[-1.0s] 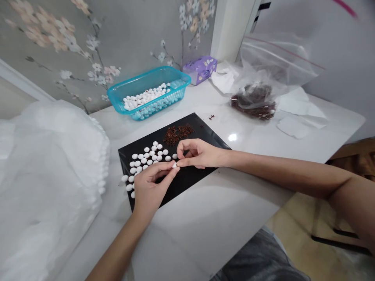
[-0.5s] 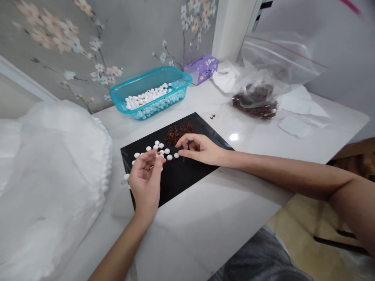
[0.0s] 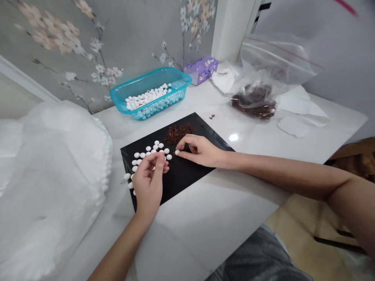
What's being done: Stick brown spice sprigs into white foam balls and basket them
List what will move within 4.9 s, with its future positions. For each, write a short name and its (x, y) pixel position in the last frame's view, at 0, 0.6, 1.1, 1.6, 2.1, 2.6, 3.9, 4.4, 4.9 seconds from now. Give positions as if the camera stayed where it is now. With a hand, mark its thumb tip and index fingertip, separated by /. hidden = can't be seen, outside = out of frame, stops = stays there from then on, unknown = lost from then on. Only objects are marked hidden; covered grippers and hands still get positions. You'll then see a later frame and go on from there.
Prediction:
white foam ball: (177, 152) (180, 147) (180, 149) (178, 162) hidden hidden hidden hidden hidden
left hand: (163, 157)/(164, 156) (163, 156)/(163, 153) (169, 158)/(165, 151) (177, 167)/(177, 157) (168, 167)/(164, 161) (192, 186)/(194, 188) stops
right hand: (179, 155)/(179, 152) (179, 152)/(180, 147) (178, 153)/(181, 150) (173, 152)/(178, 161) (119, 75)/(137, 86) (152, 175)/(134, 149) (131, 140)/(135, 147) (117, 85)/(123, 95) (119, 89)/(127, 99)

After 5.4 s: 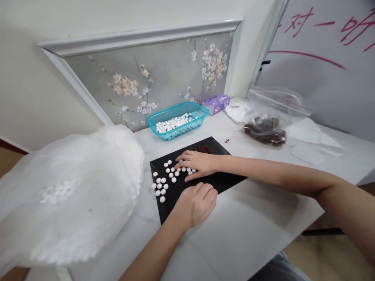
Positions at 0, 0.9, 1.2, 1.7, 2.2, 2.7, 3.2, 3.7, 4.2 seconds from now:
handful of white foam balls: (184, 169) (182, 150) (183, 152) (175, 130) hidden hidden hidden hidden hidden
handful of white foam balls: hidden hidden hidden hidden (185, 165) (187, 166) (185, 169) (173, 125) hidden
right hand: (186, 182)/(176, 169) (175, 147)/(179, 151) (176, 141)/(177, 151) (168, 117)/(170, 131) (185, 164)/(179, 159) (192, 168)/(185, 167) (190, 172)/(183, 169) (170, 133)/(169, 129) (166, 193)/(156, 172)

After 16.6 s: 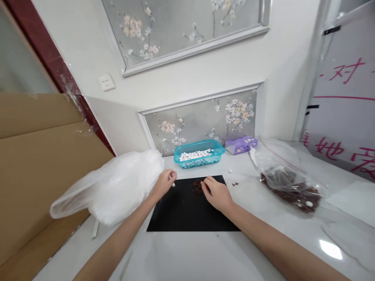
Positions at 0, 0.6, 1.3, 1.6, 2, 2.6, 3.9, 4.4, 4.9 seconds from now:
white foam ball: hidden (167, 188) (159, 191) (160, 191) (190, 199) (193, 199) hidden hidden hidden
white foam ball: (230, 171) (230, 171) (219, 172) (213, 173) (205, 174) hidden hidden hidden hidden
white plastic bag of foam balls: (120, 186) (120, 186) (120, 186) (120, 186) (120, 186) (120, 186) (120, 186) (127, 182) (133, 179)
left hand: (177, 173)/(176, 175) (184, 147)/(183, 146) (162, 192)/(161, 193) (164, 192)/(160, 196) (192, 195)/(195, 199) (195, 188)/(195, 195) unknown
right hand: (203, 182)/(204, 189) (199, 186)/(200, 189) (231, 169)/(230, 164) (232, 173)/(229, 173) (206, 175)/(203, 169) (198, 191)/(192, 189) (202, 198)/(201, 198) (206, 191)/(205, 191) (207, 189)/(205, 189)

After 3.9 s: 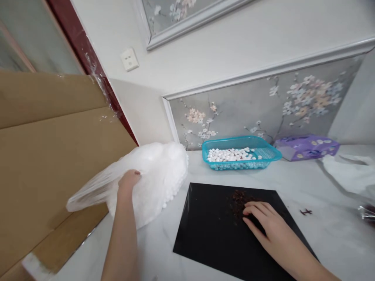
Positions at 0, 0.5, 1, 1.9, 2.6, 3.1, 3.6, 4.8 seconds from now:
white foam ball: hidden hidden (233, 187) (241, 184) (255, 194) (254, 195) (254, 197) (239, 200)
brown spice sprig: hidden hidden (251, 204) (262, 195) (261, 196) (259, 197) (259, 199) hidden
white plastic bag of foam balls: (144, 181) (149, 179) (157, 181) stops
right hand: (246, 217)/(244, 216) (255, 210)/(252, 209) (256, 207)/(251, 205) (263, 195)/(262, 197) (263, 196)/(262, 201) (262, 197)/(261, 202) (262, 199)/(262, 204) (248, 219)/(245, 217)

